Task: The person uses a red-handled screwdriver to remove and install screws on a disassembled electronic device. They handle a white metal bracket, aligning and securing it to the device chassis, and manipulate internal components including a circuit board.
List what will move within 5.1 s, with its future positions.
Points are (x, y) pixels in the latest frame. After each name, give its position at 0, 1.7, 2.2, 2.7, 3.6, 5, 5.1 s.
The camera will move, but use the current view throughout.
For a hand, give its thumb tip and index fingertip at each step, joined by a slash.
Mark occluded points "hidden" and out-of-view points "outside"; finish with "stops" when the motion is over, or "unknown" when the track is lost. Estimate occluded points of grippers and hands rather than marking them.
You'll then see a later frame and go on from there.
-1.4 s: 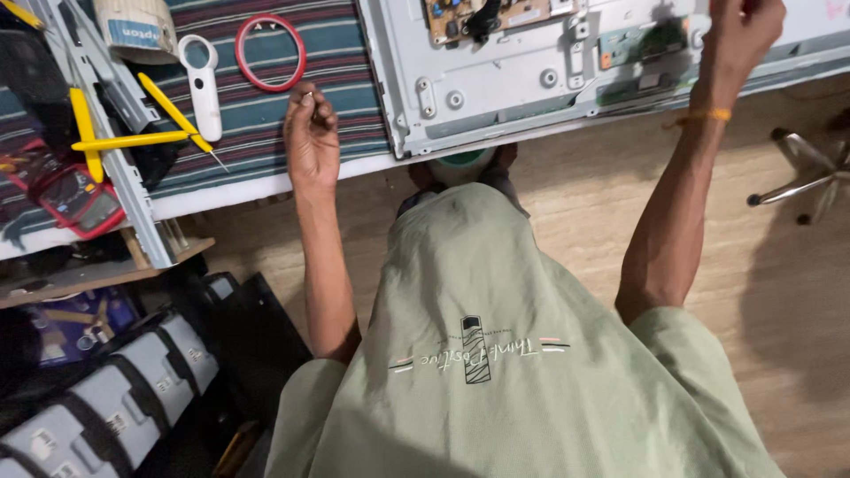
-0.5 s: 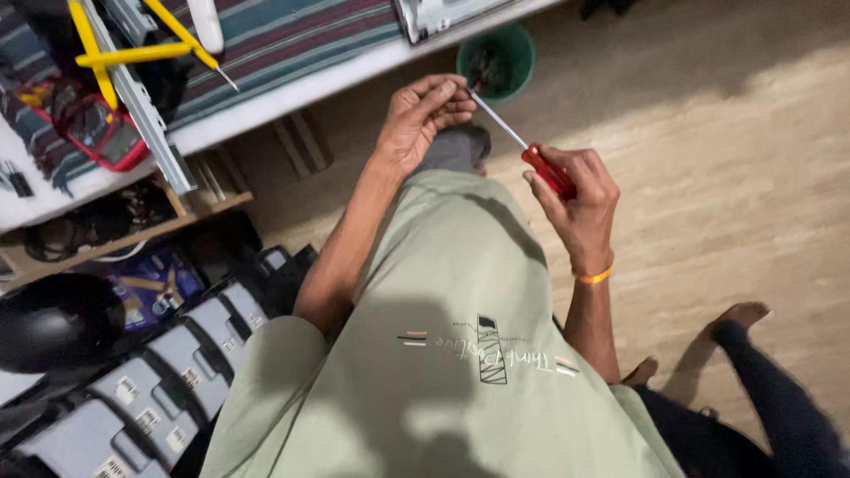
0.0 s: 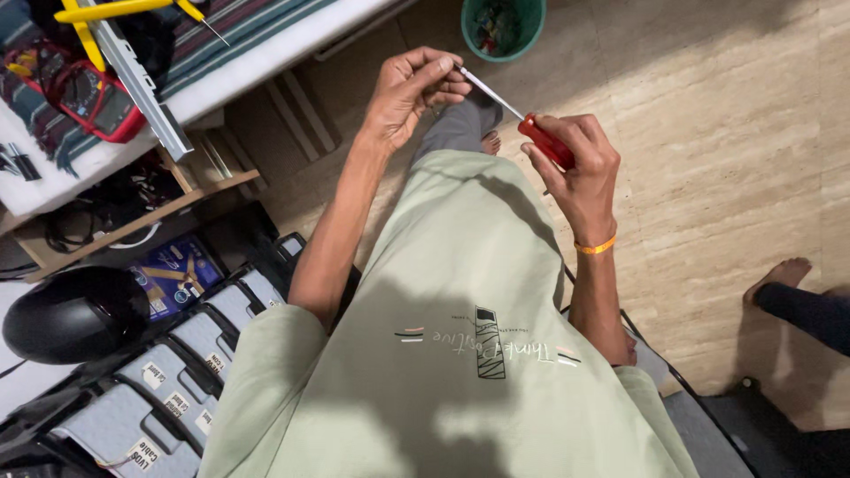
red-handled screwdriver: (526, 123) (554, 17) (553, 15) (555, 9) (559, 2) stops
right hand: (525, 145)/(541, 119) (541, 34)/(564, 13) outside/(564, 3) (574, 28)/(569, 19) (589, 3)/(552, 12) (539, 8)/(563, 1) outside

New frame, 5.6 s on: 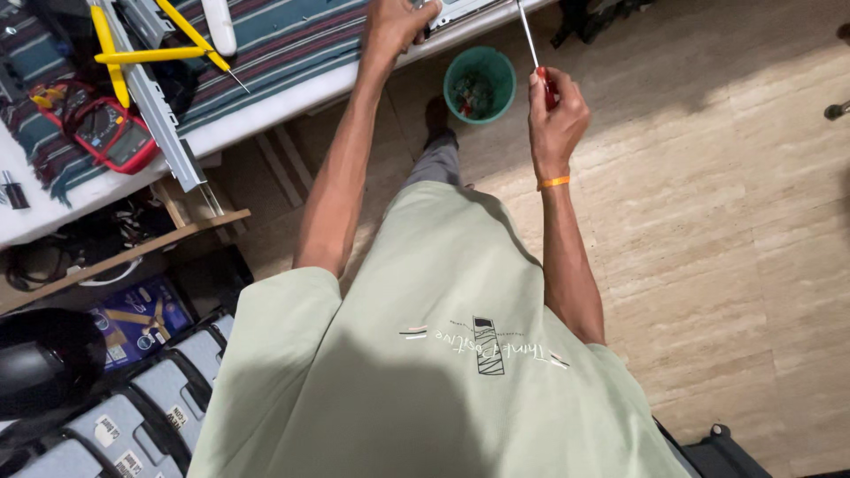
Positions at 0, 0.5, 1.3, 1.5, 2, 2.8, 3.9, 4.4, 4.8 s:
red-handled screwdriver: (539, 70) (540, 73) (538, 75) (535, 122) (546, 187) (588, 209) (667, 160) (712, 122) (734, 107)
left hand: outside/(428, 26) (383, 80)/(392, 66) (437, 73)/(462, 80) (453, 76)/(473, 68) (509, 107)/(526, 115) (578, 123)/(582, 141) (661, 81)/(655, 105) (685, 41)/(671, 59) (692, 23)/(679, 37)
right hand: (536, 61)/(542, 60) (550, 61)/(535, 74) (544, 71)/(536, 65) (534, 132)/(538, 113) (539, 200)/(553, 181) (578, 219)/(595, 205) (655, 170)/(673, 157) (694, 136)/(715, 121) (721, 120)/(739, 106)

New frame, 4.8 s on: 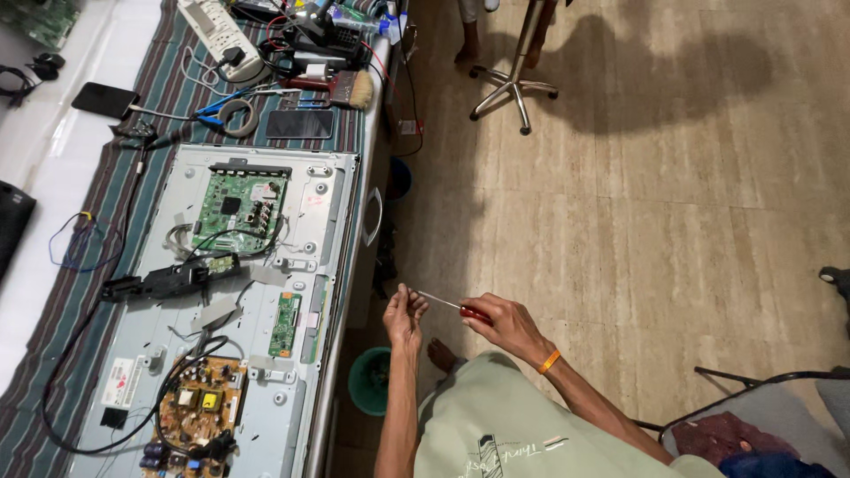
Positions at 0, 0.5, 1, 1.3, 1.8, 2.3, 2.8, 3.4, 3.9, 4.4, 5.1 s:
red-handled screwdriver: (461, 308) (458, 292) (462, 293) (461, 279) (484, 268) (479, 272) (419, 296) (399, 311) (396, 312) (395, 309) (394, 305)
left hand: (401, 281)/(406, 287) (404, 273)/(406, 265) (408, 275)/(409, 268) (404, 271)/(404, 263) (428, 250)/(434, 243) (419, 263)/(428, 255) (354, 288)/(361, 278) (341, 304)/(345, 293) (343, 305)/(344, 293) (362, 307)/(370, 293) (354, 304)/(364, 293)
right hand: (466, 321)/(462, 303) (461, 303)/(459, 289) (469, 306)/(463, 289) (470, 290)/(463, 273) (493, 268)/(483, 265) (486, 256)/(478, 265) (441, 296)/(433, 293) (417, 317)/(409, 309) (411, 318)/(405, 311) (403, 298)/(405, 317) (409, 289)/(399, 299)

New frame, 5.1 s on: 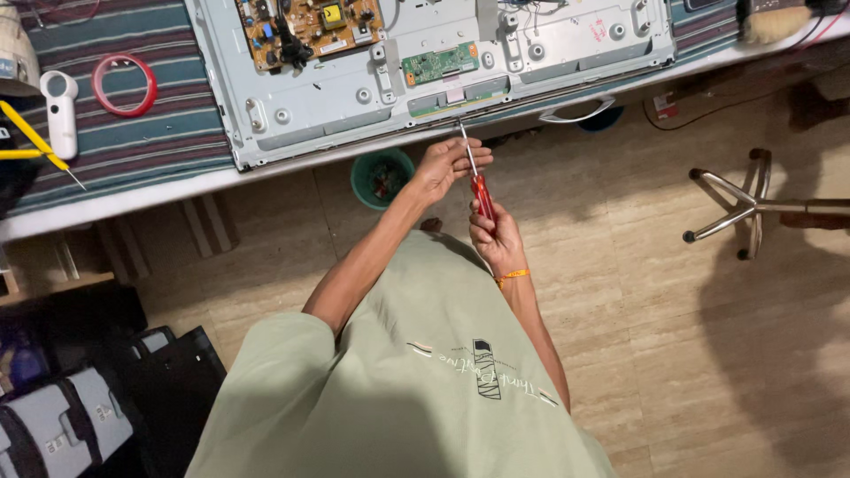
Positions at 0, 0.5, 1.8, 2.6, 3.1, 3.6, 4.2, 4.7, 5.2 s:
red-handled screwdriver: (477, 179) (479, 172) (496, 167) (441, 216) (461, 251) (565, 223) (593, 172) (563, 157) (561, 156)
left hand: (467, 137)/(480, 142) (471, 128)/(476, 137) (146, 125)/(135, 118) (359, 151)/(362, 146) (451, 165)/(456, 178) (539, 151)/(541, 159) (578, 105)/(586, 105) (565, 92)/(572, 90) (571, 112)/(575, 115)
right hand: (500, 190)/(483, 182) (497, 180)/(482, 195) (506, 169)/(496, 164) (437, 223)/(444, 209) (452, 258)/(474, 247) (563, 229)/(577, 217) (594, 182)/(596, 167) (558, 171)/(561, 148) (588, 147)/(553, 158)

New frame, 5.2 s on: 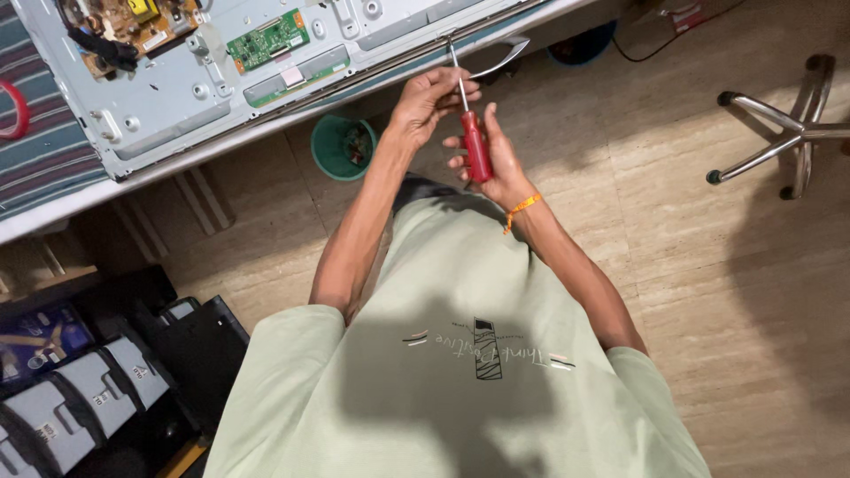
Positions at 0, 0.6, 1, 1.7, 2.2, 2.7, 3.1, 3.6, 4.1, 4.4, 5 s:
red-handled screwdriver: (467, 117) (471, 116) (478, 112) (490, 110) (511, 99) (471, 118) (408, 143) (292, 156) (277, 172) (280, 176) (284, 175)
left hand: (459, 66)/(471, 67) (462, 72)/(476, 75) (462, 61)/(469, 75) (462, 80)/(473, 85) (168, 117)/(185, 117) (55, 118)/(31, 108) (81, 135)/(76, 137) (183, 128)/(195, 120) (229, 129)/(247, 133) (235, 131)/(253, 136) (247, 133)/(265, 137)
right hand: (495, 103)/(462, 119) (490, 118)/(464, 132) (494, 120)/(468, 132) (505, 114)/(491, 108) (509, 107)/(510, 92) (465, 125)/(472, 108) (399, 157)/(412, 138) (302, 178)/(303, 154) (291, 193)/(285, 168) stops

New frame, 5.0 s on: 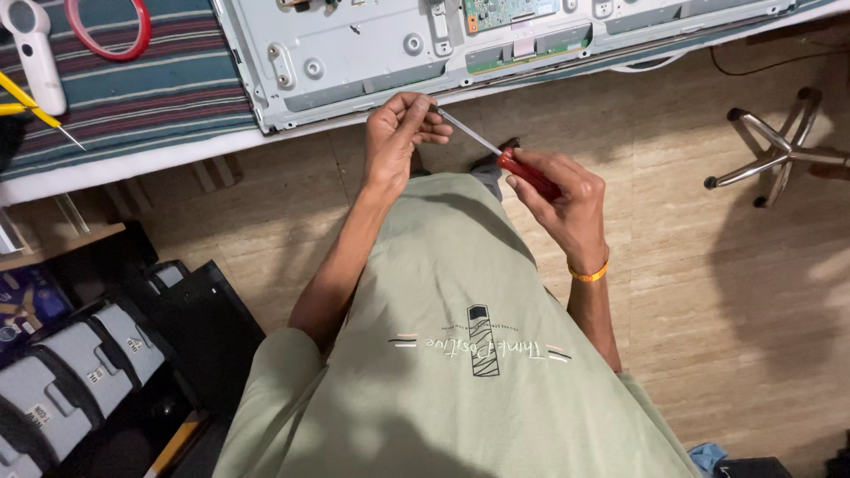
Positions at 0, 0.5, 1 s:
red-handled screwdriver: (503, 157) (514, 155) (536, 135)
left hand: (422, 100)/(433, 106) (438, 94)/(448, 101) (451, 81)/(464, 89)
right hand: (511, 179)/(519, 152) (522, 174)/(532, 152) (557, 154)/(574, 129)

